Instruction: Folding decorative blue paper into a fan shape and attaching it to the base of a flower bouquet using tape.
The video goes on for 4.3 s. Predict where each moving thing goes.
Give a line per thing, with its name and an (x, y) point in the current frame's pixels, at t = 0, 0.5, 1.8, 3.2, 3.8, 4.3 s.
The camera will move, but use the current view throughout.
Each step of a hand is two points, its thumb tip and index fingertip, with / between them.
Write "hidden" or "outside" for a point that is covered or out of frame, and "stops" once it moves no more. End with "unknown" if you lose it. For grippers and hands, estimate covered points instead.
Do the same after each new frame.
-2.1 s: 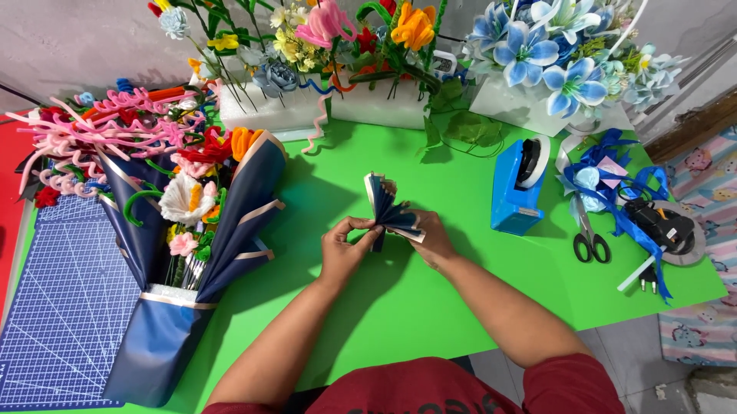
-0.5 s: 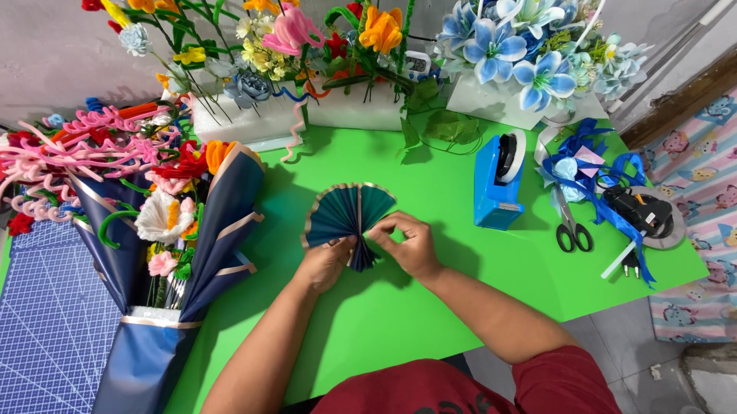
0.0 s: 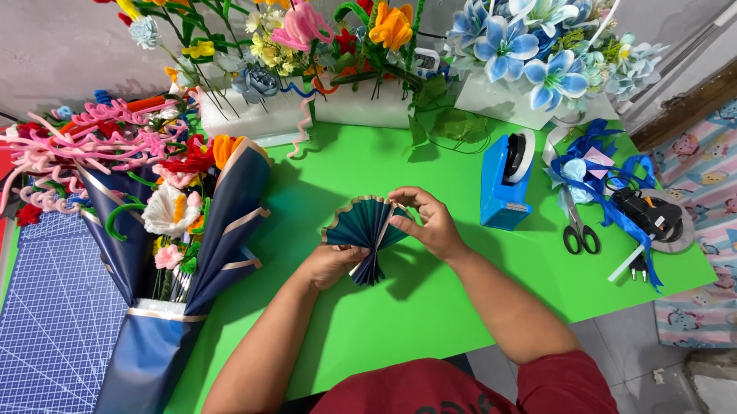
pleated blue paper fan: (366, 230) (367, 230) (376, 220) (363, 210) (346, 204) (348, 205)
left hand: (369, 250)/(371, 236) (370, 249)/(372, 237) (363, 233)/(367, 223) (350, 227)/(343, 246) (341, 221)/(327, 237) (340, 224)/(332, 243)
right hand: (390, 220)/(391, 192) (391, 218)/(390, 193) (413, 188)/(404, 184) (398, 206)/(394, 192) (552, 176)/(565, 172) (519, 180)/(539, 172)

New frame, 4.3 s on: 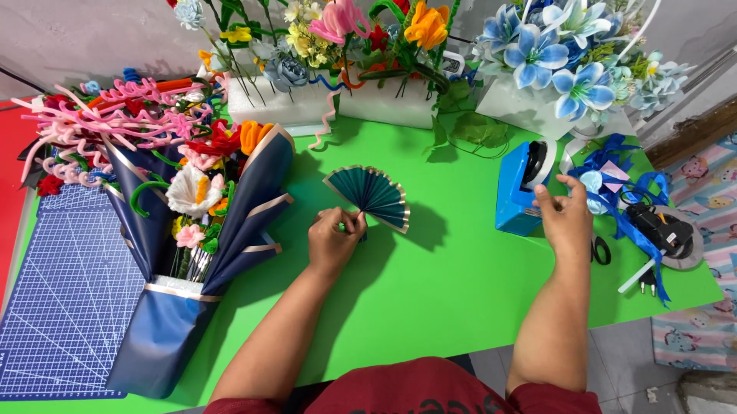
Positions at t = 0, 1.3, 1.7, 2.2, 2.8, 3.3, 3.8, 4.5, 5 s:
pleated blue paper fan: (367, 198) (362, 196) (360, 196) (375, 206) (380, 204) (379, 206) (379, 204) (390, 209) (384, 206)
strip of clear tape: hidden hidden (537, 211) (418, 239) (377, 220) (377, 220) (377, 218) (378, 223) (379, 225)
left hand: (358, 216)/(349, 234) (363, 205)/(339, 220) (362, 204)/(339, 216) (376, 215)/(348, 223) (377, 219)/(352, 221) (377, 219)/(353, 218) (376, 218)/(354, 215) (373, 223)/(363, 217) (377, 225)/(363, 217)
right hand: (538, 185)/(558, 179) (536, 217)/(561, 207) (530, 220)/(541, 208) (417, 240)/(434, 236) (376, 220)/(406, 218) (375, 221)/(402, 220) (374, 221)/(399, 220) (382, 223)/(414, 225) (380, 224)/(402, 224)

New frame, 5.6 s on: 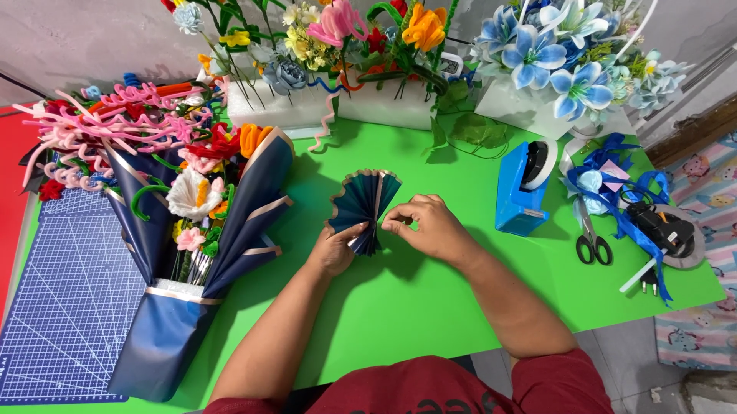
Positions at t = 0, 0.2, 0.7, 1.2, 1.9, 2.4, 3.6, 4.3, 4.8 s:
strip of clear tape: (380, 224) (376, 223) (368, 222) (368, 221) (370, 213) (374, 221) (372, 218) (374, 222) hidden
right hand: (386, 225)/(388, 226) (380, 221)/(386, 220) (369, 222)/(378, 220) (366, 217)/(379, 220) (372, 214)/(383, 207) (377, 219)/(385, 216) (379, 217)/(378, 216) (373, 221)/(376, 219) (376, 219)/(385, 210)

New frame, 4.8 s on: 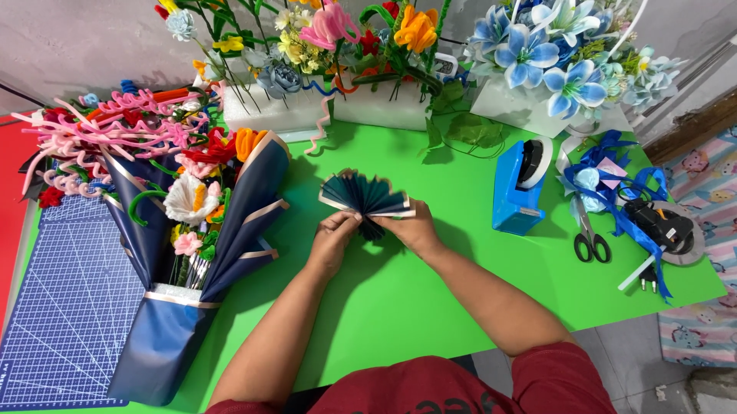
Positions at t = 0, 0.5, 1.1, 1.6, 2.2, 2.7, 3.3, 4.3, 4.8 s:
pleated blue paper fan: (365, 200) (369, 204) (367, 202) (362, 205) (369, 205) (373, 207) (379, 202) (359, 185) (359, 185)
left hand: (359, 218)/(360, 217) (365, 221)/(363, 217) (365, 218)/(369, 213) (362, 215)/(362, 213) (364, 223)/(359, 220) (367, 225)/(361, 221) (355, 214)/(351, 200) (352, 206)/(340, 198) (350, 206)/(340, 190)
right hand: (373, 219)/(382, 210) (387, 213)/(382, 199) (372, 216)/(373, 204) (367, 213)/(369, 205) (381, 209)/(376, 204) (386, 206)/(377, 208) (383, 222)/(374, 210) (380, 203)/(379, 197) (380, 206)/(376, 189)

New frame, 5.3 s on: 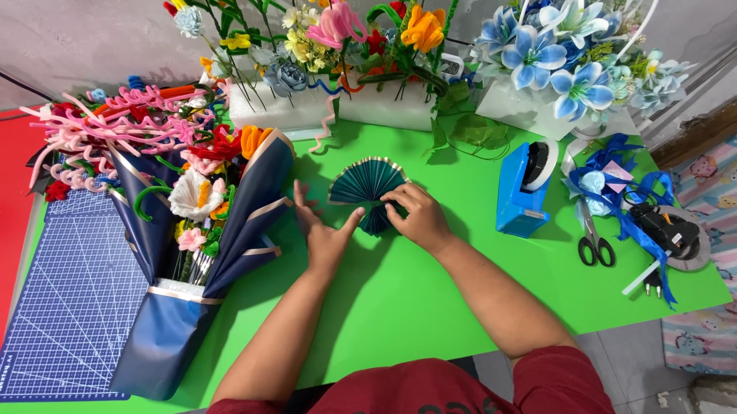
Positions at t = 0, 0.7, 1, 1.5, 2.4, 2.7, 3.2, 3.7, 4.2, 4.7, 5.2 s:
pleated blue paper fan: (368, 190) (371, 199) (373, 204) (371, 207) (372, 209) (373, 210) stops
flower bouquet wrapped in navy paper: (192, 243) (192, 243) (192, 243) (192, 243) (192, 243) (192, 243) (192, 243) (192, 243) (192, 243) (253, 248) (286, 231)
left hand: (362, 212)/(292, 184) (365, 231)/(368, 201) (363, 229)/(371, 214) (372, 230)/(368, 216) (368, 224)/(369, 217) (368, 224)/(370, 220) (377, 229)/(376, 214) (256, 358)/(248, 336) (167, 334)/(122, 302) (232, 340)/(220, 315) (307, 332)/(296, 302)
right hand: (388, 204)/(384, 199) (387, 218)/(382, 201) (387, 217)/(380, 204) (383, 222)/(376, 206) (380, 219)/(382, 213) (381, 217)/(381, 214) (383, 212)/(383, 196) (421, 172)/(420, 169) (415, 173)/(415, 171) (394, 187)/(394, 183) (401, 183)/(401, 179)

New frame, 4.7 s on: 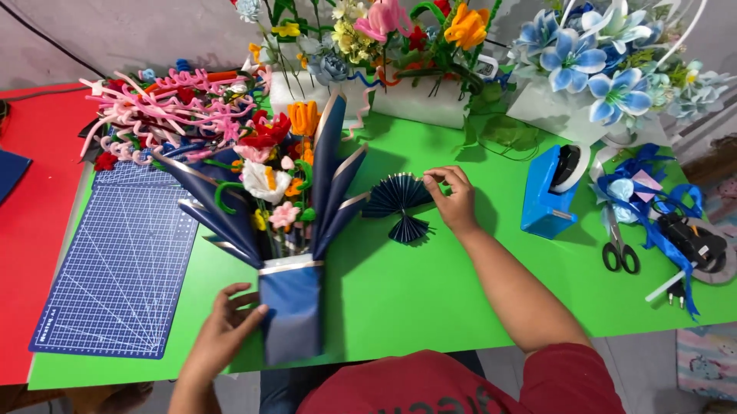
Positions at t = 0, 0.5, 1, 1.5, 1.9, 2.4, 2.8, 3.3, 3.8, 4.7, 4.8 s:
flower bouquet wrapped in navy paper: (283, 228) (318, 212) (321, 213) stops
left hand: (263, 310)/(251, 287) (335, 308)/(325, 280) (394, 293)/(385, 237) (398, 294)/(387, 237) (398, 295)/(386, 237) (379, 288)/(372, 236) (350, 292)/(348, 277) (343, 284)/(342, 279) stops
right hand: (426, 178)/(426, 175) (433, 174)/(432, 171) (401, 206)/(403, 197) (404, 204)/(406, 198) (402, 203)/(404, 197) (552, 171)/(570, 159) (587, 211)/(606, 204) (439, 209)/(440, 187) stops

